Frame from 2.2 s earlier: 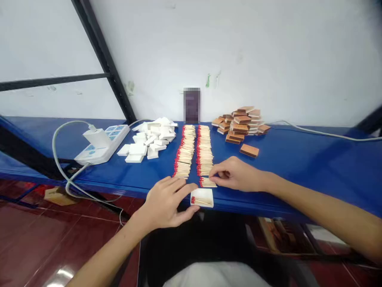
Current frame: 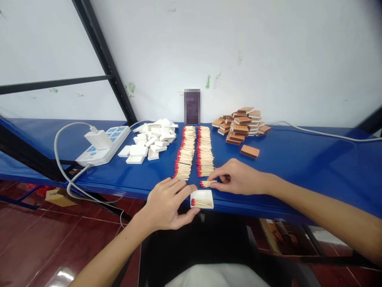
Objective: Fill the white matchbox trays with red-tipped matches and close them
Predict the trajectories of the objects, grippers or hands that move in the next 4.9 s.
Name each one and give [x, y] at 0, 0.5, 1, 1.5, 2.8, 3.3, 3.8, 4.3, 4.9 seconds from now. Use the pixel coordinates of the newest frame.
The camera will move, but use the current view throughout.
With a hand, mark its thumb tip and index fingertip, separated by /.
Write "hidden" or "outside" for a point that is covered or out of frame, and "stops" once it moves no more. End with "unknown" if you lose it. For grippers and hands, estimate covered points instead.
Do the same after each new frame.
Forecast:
small bunch of red-tipped matches: [208, 184] [210, 184] [212, 184] [212, 182] [212, 181] [213, 181] [210, 187] [205, 190] [204, 192]
right hand: [212, 186]/[207, 186] [212, 188]/[213, 187] [214, 186]/[218, 186] [215, 185]/[219, 186] [216, 185]/[216, 183] [216, 185]/[216, 183] [213, 191]/[213, 190] [209, 192]/[208, 189] [206, 182]/[206, 183]

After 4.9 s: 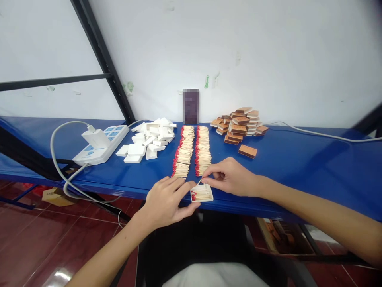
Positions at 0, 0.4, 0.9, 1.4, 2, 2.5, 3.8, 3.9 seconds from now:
right hand: [203, 181]/[204, 183] [204, 182]/[195, 183] [203, 185]/[198, 187] [206, 192]/[202, 193] [211, 190]/[203, 196] [212, 196]/[204, 191] [208, 182]/[216, 185] [210, 180]/[216, 183]

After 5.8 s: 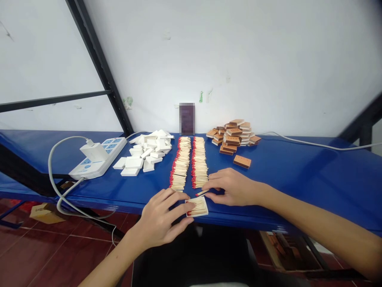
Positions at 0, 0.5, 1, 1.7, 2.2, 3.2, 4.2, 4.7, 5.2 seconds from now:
few red-tipped matches: [202, 193] [201, 194] [200, 195] [202, 196] [206, 193] [198, 199] [199, 202] [199, 203] hidden
left hand: [188, 216]/[194, 208] [187, 219]/[194, 211] [188, 219]/[194, 211] [190, 219]/[194, 203] stops
right hand: [209, 195]/[204, 195] [213, 194]/[212, 197] [211, 192]/[211, 196] [209, 195]/[209, 198] [213, 193]/[215, 194] [202, 201]/[205, 205] [200, 203]/[199, 203] [201, 207]/[199, 208] [198, 213]/[196, 212]

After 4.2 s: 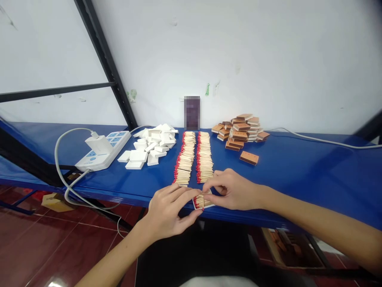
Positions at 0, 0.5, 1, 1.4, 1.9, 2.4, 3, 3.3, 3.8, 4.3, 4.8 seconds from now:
left hand: [198, 208]/[200, 194] [198, 209]/[200, 195] [199, 209]/[200, 195] [199, 208]/[199, 191] [198, 208]/[199, 191] [199, 207]/[194, 202] [199, 207]/[199, 198] stops
right hand: [204, 198]/[204, 198] [206, 202]/[204, 203] [203, 208]/[201, 207] [203, 205]/[200, 209] [210, 200]/[209, 202] [210, 199]/[212, 201] [208, 194]/[210, 196] [212, 183]/[210, 186] [210, 184]/[209, 186] [210, 186]/[209, 187] [212, 188]/[211, 190]

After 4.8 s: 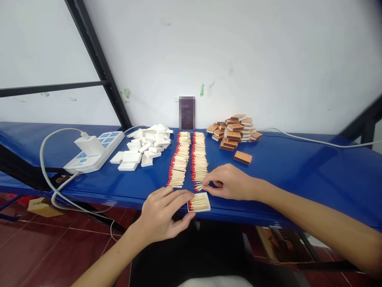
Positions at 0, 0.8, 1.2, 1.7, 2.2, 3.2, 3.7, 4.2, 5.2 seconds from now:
right hand: [207, 188]/[205, 190] [207, 191]/[206, 193] [208, 190]/[206, 193] [206, 190]/[202, 191] [206, 190]/[205, 193] [207, 188]/[204, 190] [208, 193]/[207, 192] [206, 193]/[208, 192] [206, 189]/[199, 185]

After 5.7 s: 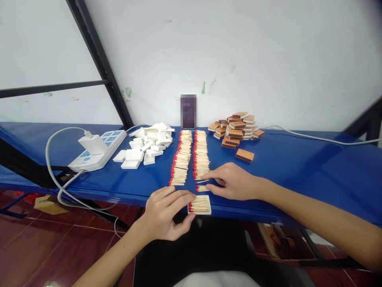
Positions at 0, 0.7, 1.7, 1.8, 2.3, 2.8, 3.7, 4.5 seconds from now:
right hand: [207, 187]/[200, 183] [209, 185]/[204, 188] [206, 184]/[204, 187] [206, 184]/[204, 187] [207, 183]/[203, 186] [208, 188]/[204, 191] [209, 183]/[206, 185] [209, 182]/[204, 185]

